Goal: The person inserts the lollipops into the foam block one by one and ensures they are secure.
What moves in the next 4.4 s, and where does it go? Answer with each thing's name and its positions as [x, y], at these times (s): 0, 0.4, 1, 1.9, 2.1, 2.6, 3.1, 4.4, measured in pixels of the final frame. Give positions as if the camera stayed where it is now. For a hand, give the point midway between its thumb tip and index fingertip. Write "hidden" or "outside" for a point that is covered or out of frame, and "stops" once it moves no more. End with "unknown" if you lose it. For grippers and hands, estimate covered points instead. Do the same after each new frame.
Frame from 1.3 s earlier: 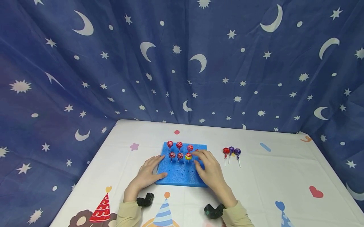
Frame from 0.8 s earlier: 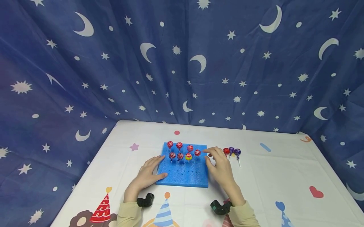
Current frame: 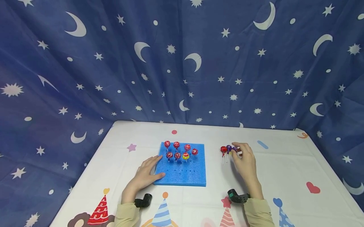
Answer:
purple lollipop: [235, 150] [235, 150] [235, 150] [237, 152] [237, 152] [235, 151] [223, 151] [208, 152]
right hand: [232, 147] [235, 148] [235, 149] [235, 151] [236, 151] [233, 150] [222, 151] [207, 152]

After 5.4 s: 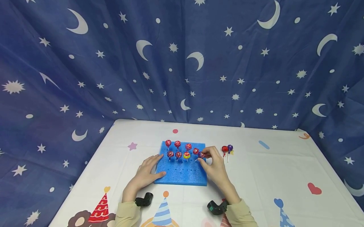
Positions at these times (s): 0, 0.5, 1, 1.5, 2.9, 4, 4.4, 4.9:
right hand: [199, 155] [195, 156] [193, 156] [195, 156] [230, 147] [228, 147] [228, 149] [231, 149]

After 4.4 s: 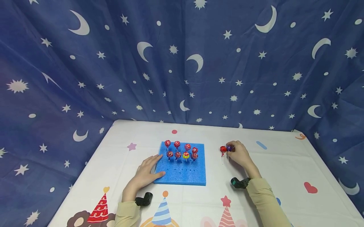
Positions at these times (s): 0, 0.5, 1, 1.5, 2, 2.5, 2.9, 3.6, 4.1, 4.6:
purple lollipop: [229, 149] [232, 150] [232, 152] [225, 156] [210, 159] [192, 161] [182, 161] [173, 164] [169, 164] [167, 165]
right hand: [227, 149] [230, 149] [230, 151] [223, 156] [207, 159] [189, 161] [178, 162] [170, 164] [167, 165] [165, 165]

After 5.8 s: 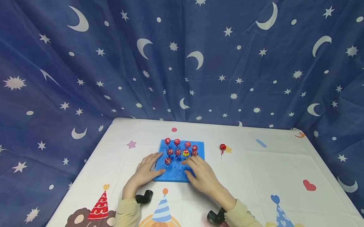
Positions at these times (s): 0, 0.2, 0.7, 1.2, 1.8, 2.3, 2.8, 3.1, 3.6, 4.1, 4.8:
red lollipop: [222, 148] [222, 148] [222, 148] [222, 148] [223, 147] [223, 147] [224, 148] [224, 148] [221, 150] [217, 153] [200, 159]
right hand: [183, 168] [189, 168] [206, 162] [219, 152] [221, 146] [220, 146] [220, 147] [221, 148] [219, 150] [215, 153] [197, 158]

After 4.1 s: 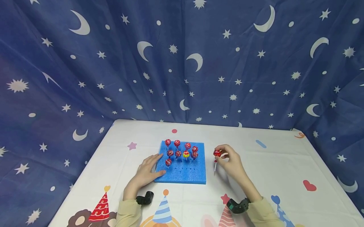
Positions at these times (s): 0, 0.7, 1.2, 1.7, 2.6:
red lollipop: [217, 153] [200, 159] [185, 160] [179, 161] hidden
right hand: [215, 153] [197, 159] [183, 161] [176, 161] unknown

